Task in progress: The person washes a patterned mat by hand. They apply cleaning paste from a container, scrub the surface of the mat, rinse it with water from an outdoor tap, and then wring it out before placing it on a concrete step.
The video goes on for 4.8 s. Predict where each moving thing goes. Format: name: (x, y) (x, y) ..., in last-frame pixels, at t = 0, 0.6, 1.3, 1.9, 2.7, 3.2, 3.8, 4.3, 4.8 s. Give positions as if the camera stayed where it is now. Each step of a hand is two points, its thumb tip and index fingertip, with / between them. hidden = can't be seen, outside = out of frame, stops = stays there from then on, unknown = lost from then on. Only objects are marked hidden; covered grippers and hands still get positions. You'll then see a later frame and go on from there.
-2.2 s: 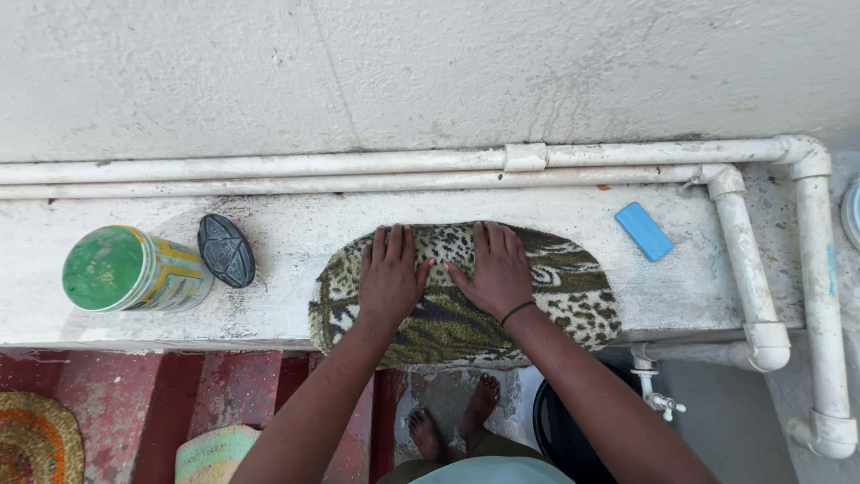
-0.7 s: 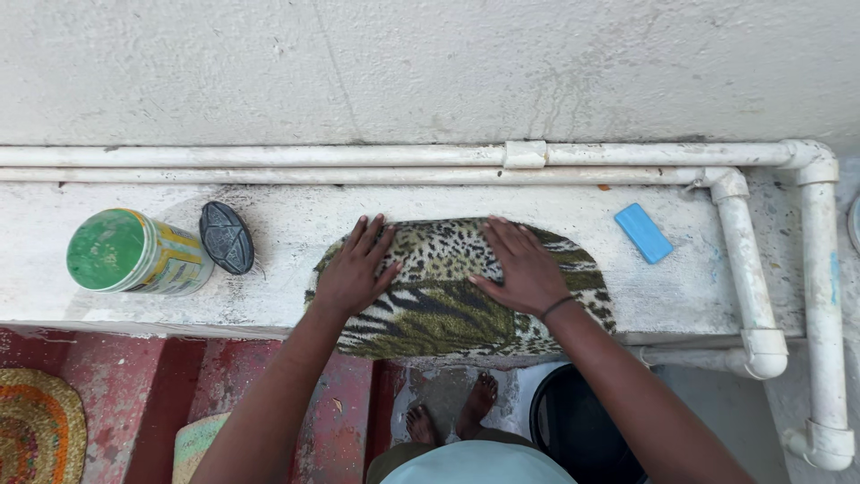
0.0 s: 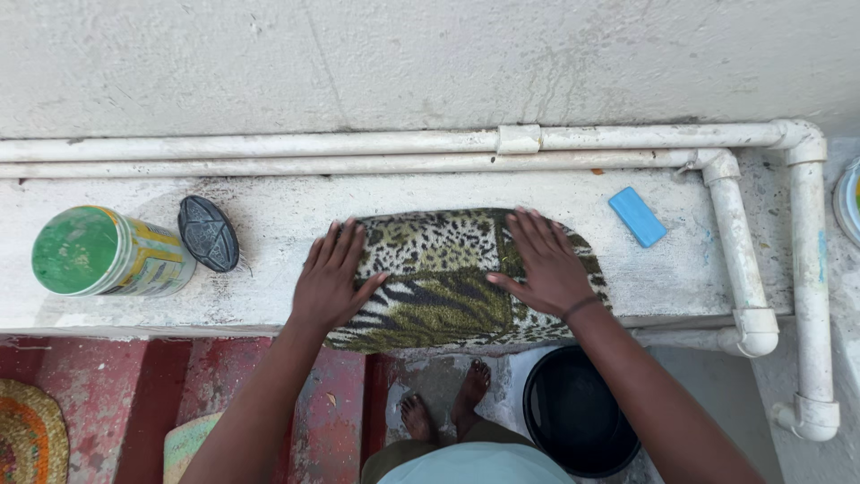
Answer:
left hand: (383, 275)/(358, 225) (391, 256)/(373, 231) (409, 231)/(404, 228) (410, 228)/(401, 223) (412, 238)/(407, 228) (411, 222)/(402, 222) (408, 226)/(398, 224) (411, 263)/(398, 233) (420, 269)/(401, 225)
right hand: (489, 278)/(513, 217) (494, 253)/(514, 215) (558, 202)/(570, 190) (470, 244)/(475, 234) (572, 213)/(578, 203) (503, 279)/(505, 273) (681, 264)/(692, 266) (462, 288)/(478, 244) (438, 283)/(467, 223)

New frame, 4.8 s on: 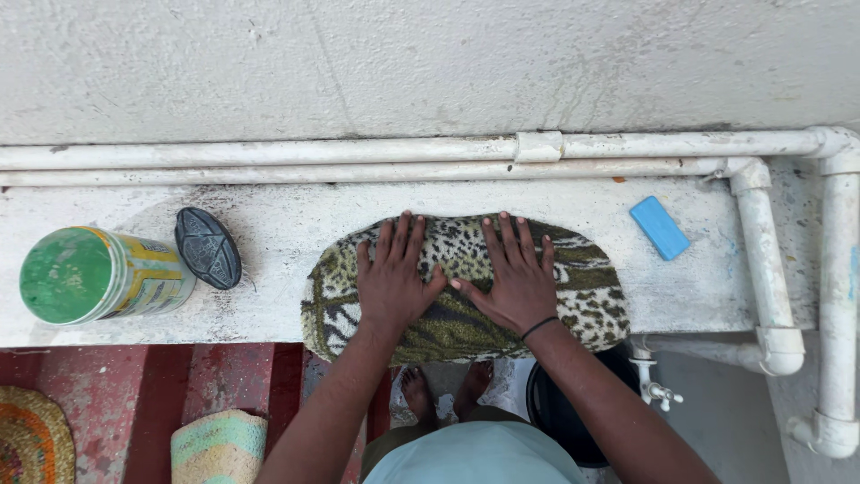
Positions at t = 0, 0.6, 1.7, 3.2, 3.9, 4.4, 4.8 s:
left hand: (435, 268)/(416, 220) (438, 266)/(416, 215) (436, 234)/(433, 212) (426, 234)/(417, 211) (422, 228)/(405, 219) (416, 201)/(392, 202) (418, 200)/(389, 205)
right hand: (455, 282)/(486, 219) (474, 266)/(494, 215) (502, 220)/(505, 209) (502, 237)/(517, 235) (519, 226)/(529, 226) (513, 209)/(532, 205) (516, 201)/(533, 199)

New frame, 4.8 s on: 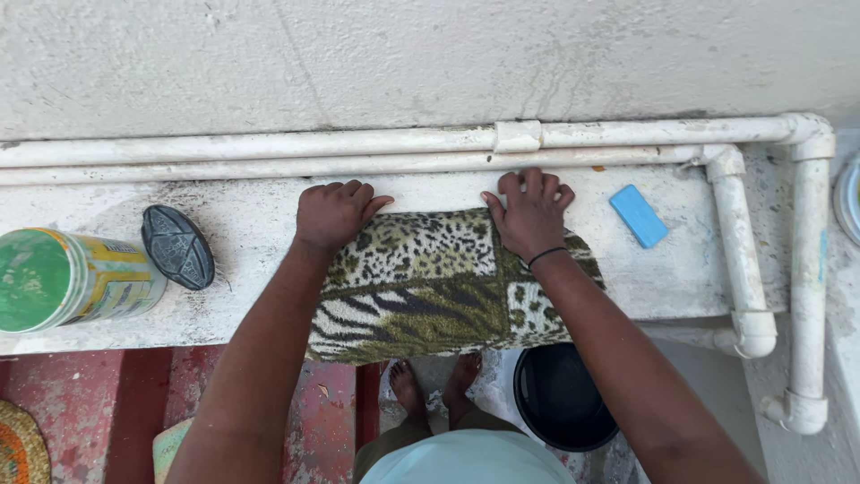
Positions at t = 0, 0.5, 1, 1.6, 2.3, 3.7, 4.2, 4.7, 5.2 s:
left hand: (389, 199)/(360, 204) (404, 221)/(373, 204) (421, 237)/(416, 220) (427, 254)/(419, 212) (400, 262)/(372, 212) (420, 248)/(401, 200) (376, 285)/(348, 238) (382, 246)/(344, 196) (386, 280)/(361, 239)
right hand: (488, 198)/(505, 196) (463, 234)/(459, 219) (454, 255)/(452, 211) (434, 264)/(440, 211) (481, 262)/(504, 204) (417, 241)/(431, 199) (474, 272)/(492, 221) (446, 249)/(486, 195) (458, 274)/(478, 225)

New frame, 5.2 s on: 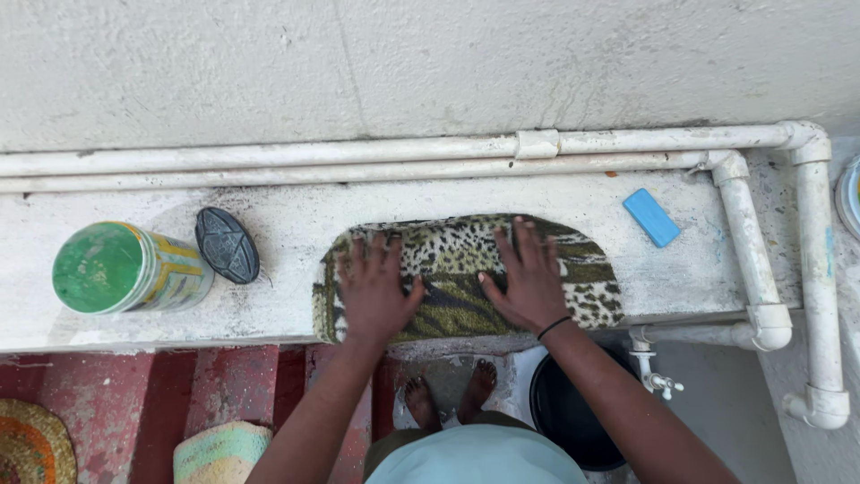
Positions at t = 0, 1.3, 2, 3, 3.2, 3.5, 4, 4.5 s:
left hand: (416, 282)/(390, 243) (513, 253)/(513, 215) (561, 262)/(571, 225) (373, 283)/(347, 251) (372, 284)/(344, 244) (371, 283)/(342, 246) (371, 282)/(343, 250) (349, 302)/(330, 277)
right hand: (483, 276)/(502, 229) (503, 271)/(535, 219) (554, 281)/(595, 238) (380, 298)/(366, 250) (379, 294)/(362, 239) (381, 295)/(373, 238) (391, 290)/(397, 222) (412, 233)/(427, 215)

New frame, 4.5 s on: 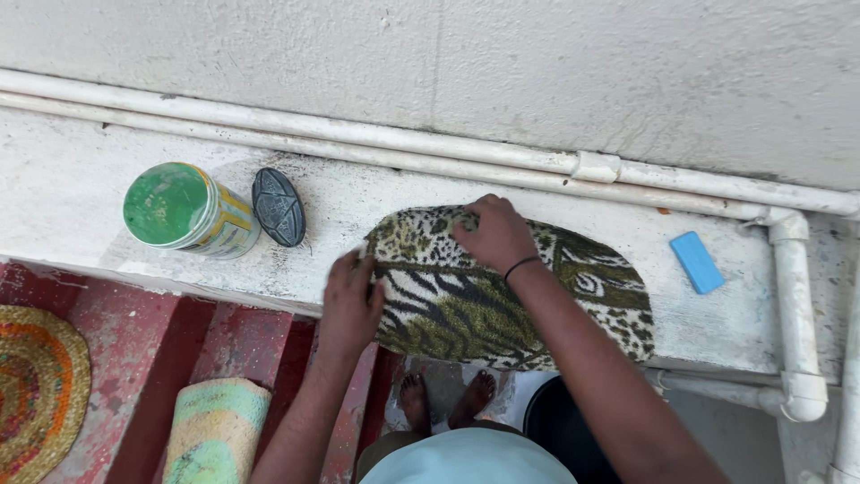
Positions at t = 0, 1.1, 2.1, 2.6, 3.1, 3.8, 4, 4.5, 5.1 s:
oval green and white animal-print mat: (500, 290) (485, 280) (515, 298) (501, 278) (499, 279) (496, 281) (501, 277) (502, 278) (499, 285)
left hand: (382, 283)/(368, 257) (397, 319)/(396, 295) (460, 209)/(444, 190) (471, 263)/(474, 228) (478, 264)/(484, 205) (465, 269)/(438, 210) (459, 265)/(441, 207) (436, 273)/(403, 212) (426, 294)/(399, 244)
right hand: (454, 228)/(469, 214) (489, 216)/(503, 232) (717, 281)/(703, 278) (555, 291)/(565, 268) (481, 259)/(498, 202) (525, 245)/(557, 206) (548, 250)/(567, 205) (562, 273)/(610, 217) (573, 295)/(609, 253)

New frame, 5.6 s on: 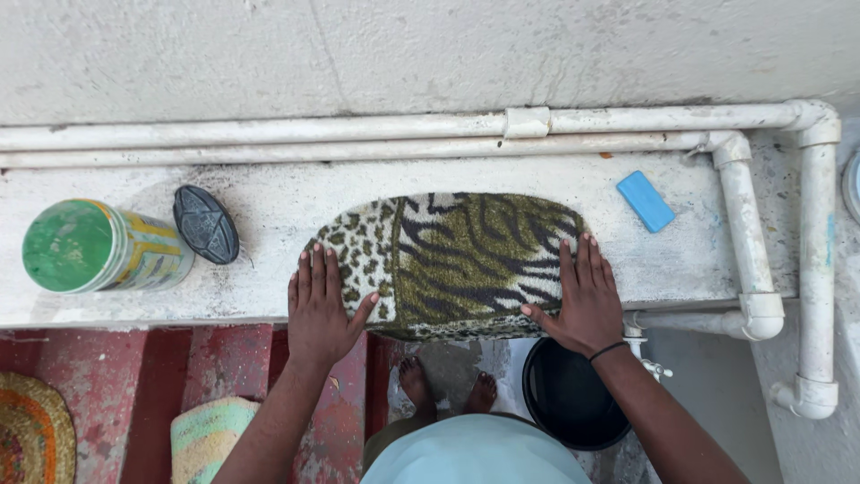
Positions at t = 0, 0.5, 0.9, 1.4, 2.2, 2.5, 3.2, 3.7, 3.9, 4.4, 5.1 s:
oval green and white animal-print mat: (454, 269) (451, 258) (450, 262) (450, 261) (450, 261) (450, 261) (447, 281) (443, 285) (450, 288) (459, 303) (457, 306)
left hand: (373, 295)/(325, 251) (365, 319)/(339, 262) (336, 319)/(332, 243) (352, 330)/(343, 243) (427, 312)/(422, 254) (403, 333)/(392, 346) (376, 353)/(378, 347) (353, 363)/(358, 338) (355, 366)/(355, 340) (309, 346)/(324, 328) (291, 323)/(322, 310)
right hand: (524, 306)/(568, 242) (544, 314)/(547, 260) (552, 312)/(547, 246) (546, 318)/(554, 245) (486, 314)/(483, 256) (520, 342)/(529, 341) (526, 350)/(529, 350) (523, 336)/(517, 333) (534, 333)/(523, 319) (622, 313)/(594, 303) (622, 310)/(588, 300)

